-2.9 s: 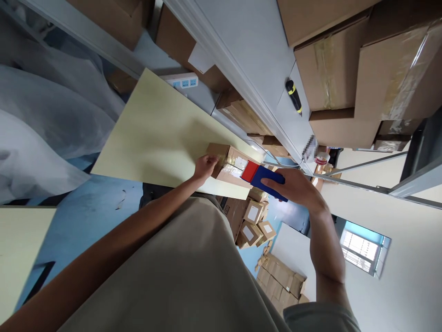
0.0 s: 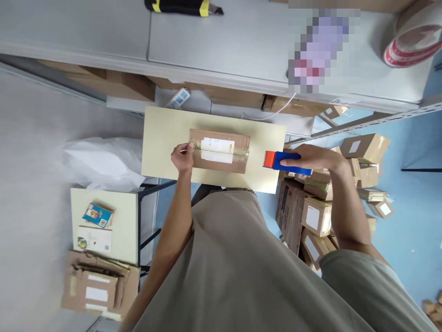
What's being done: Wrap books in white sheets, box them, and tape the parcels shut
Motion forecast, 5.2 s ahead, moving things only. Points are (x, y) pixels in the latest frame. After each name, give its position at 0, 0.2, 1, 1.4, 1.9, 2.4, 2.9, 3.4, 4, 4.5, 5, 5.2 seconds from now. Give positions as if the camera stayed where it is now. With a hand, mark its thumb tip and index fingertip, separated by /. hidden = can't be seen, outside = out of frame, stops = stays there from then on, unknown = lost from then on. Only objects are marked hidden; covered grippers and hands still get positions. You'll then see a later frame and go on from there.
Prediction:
taped cardboard box with white labels: (219, 151) (219, 151) (220, 151) (196, 149) (187, 153) (190, 154) (190, 154) (190, 154) (190, 154) (190, 154) (190, 154) (190, 150)
blue and orange tape dispenser: (285, 162) (276, 164) (254, 154) (241, 148) (222, 178) (215, 201) (221, 210) (243, 213) (261, 205) (258, 180) stops
left hand: (190, 143)/(190, 145) (190, 143)/(190, 145) (191, 144)/(193, 145) (167, 143)/(176, 141) (164, 163)/(167, 160) (182, 189)/(186, 187) (192, 212)/(196, 205) (222, 211)/(223, 212) (209, 195)/(212, 196) (210, 172)/(212, 175) (209, 173)/(214, 175) (218, 164)/(219, 162)
right hand: (277, 165)/(291, 171) (269, 165)/(280, 165) unknown

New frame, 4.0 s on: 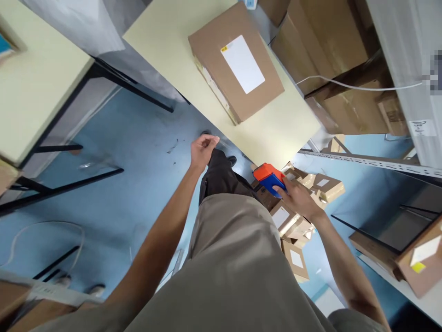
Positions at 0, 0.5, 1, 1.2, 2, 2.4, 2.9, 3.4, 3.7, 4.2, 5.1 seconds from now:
taped cardboard box with white labels: (236, 65) (236, 65) (236, 65) (243, 60) (247, 73) (249, 75) (246, 73) (226, 49) (212, 32) (209, 28) (218, 18)
blue and orange tape dispenser: (271, 179) (272, 156) (267, 160) (266, 160) (246, 148) (277, 153) (269, 113) (208, 90) (204, 99) (235, 117) (263, 120)
left hand: (219, 135)/(216, 140) (230, 113)/(227, 118) (228, 113)/(229, 120) (252, 108)/(247, 110) (238, 96)/(228, 83) (239, 97)/(229, 82) (233, 94)/(227, 67) unknown
right hand: (273, 187)/(276, 182) (267, 162)/(273, 160) (262, 166)/(267, 166) (261, 166)/(265, 166) (241, 156)/(247, 151) (272, 158)/(278, 155) (270, 122)/(271, 115) (213, 99)/(207, 93) (210, 111)/(208, 105) (233, 121)/(237, 118) (262, 124)/(266, 124)

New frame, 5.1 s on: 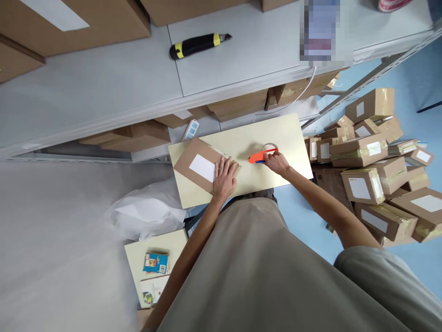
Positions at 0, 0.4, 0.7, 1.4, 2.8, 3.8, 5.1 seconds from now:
taped cardboard box with white labels: (205, 167) (211, 167) (209, 168) (213, 167) (213, 169) (243, 164) (255, 171)
blue and orange tape dispenser: (263, 155) (252, 155) (250, 155) (249, 143) (249, 39) stops
left hand: (234, 179)/(238, 162) (242, 177)/(246, 164) (242, 174)/(245, 164) (247, 165)/(245, 157) (195, 139)/(195, 149) (219, 171)/(221, 169) (236, 193)/(235, 187)
right hand: (266, 159)/(267, 155) (255, 160)/(255, 156) (253, 161)/(255, 158) (252, 148)/(254, 147) (253, 163)/(246, 171) (267, 159)/(261, 161) (273, 188)/(273, 185)

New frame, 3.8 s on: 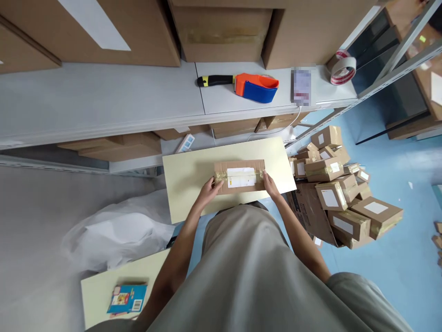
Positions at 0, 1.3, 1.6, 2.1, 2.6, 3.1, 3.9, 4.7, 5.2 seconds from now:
taped cardboard box with white labels: (240, 176) (249, 184) (259, 182) (317, 211) (374, 197) (378, 185) hidden hidden hidden
left hand: (222, 181)/(221, 180) (233, 204)/(231, 198) (252, 208)/(251, 209) (319, 216)/(310, 216) (387, 213)/(378, 204) (359, 234)/(358, 231) (267, 251)/(268, 242) outside (142, 314)/outside
right hand: (264, 170)/(257, 174) (266, 199)/(266, 196) (285, 193)/(280, 191) (345, 210)/(335, 208) (415, 212)/(402, 205) (383, 214)/(379, 209) (278, 238)/(269, 233) outside/(155, 324) outside/(130, 327)

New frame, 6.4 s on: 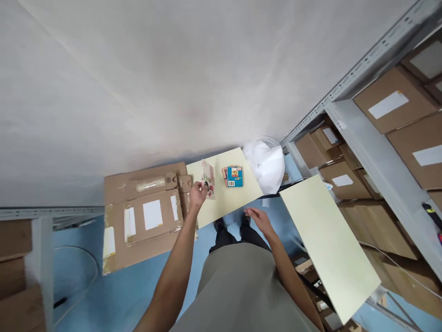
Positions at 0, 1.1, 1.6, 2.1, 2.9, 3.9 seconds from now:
white and pink book with fruit cover: (209, 179) (380, 229) (392, 240) (408, 244) (408, 246) outside
left hand: (205, 186)/(205, 186) (391, 240)/(376, 232) (391, 242)/(381, 231) (419, 242)/(395, 236) (389, 231)/(382, 218) outside
right hand: (248, 209)/(245, 209) (391, 245)/(378, 237) (414, 254)/(391, 242) (435, 262)/(409, 245) (434, 263)/(406, 247) outside

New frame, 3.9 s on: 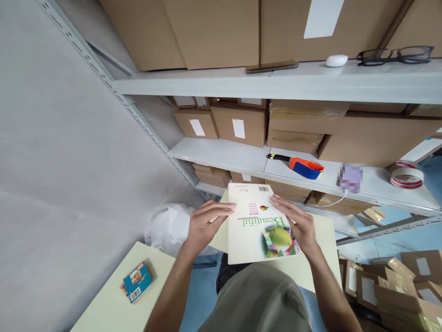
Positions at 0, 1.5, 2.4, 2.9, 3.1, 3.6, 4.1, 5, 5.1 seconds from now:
white and pink book with fruit cover: (261, 222) (254, 212) (235, 214) (235, 207) stops
white wrapping sheet: hidden hidden (177, 227) (177, 227) (177, 227) (179, 225) (175, 225) (171, 213) (179, 205)
left hand: (230, 211)/(231, 216) (247, 212)/(246, 204) (223, 211)/(227, 206) (203, 214)/(207, 212) (185, 222)/(188, 221) (187, 226)/(188, 227) (172, 227)/(174, 230) (171, 196)/(169, 203) (180, 195)/(180, 201)
right hand: (280, 215)/(273, 206) (259, 215)/(261, 218) (239, 217)/(241, 217) (214, 213)/(217, 214) (196, 223)/(200, 221) (188, 230)/(189, 232) (180, 233)/(186, 231) (169, 214)/(178, 202) (186, 209)/(192, 206)

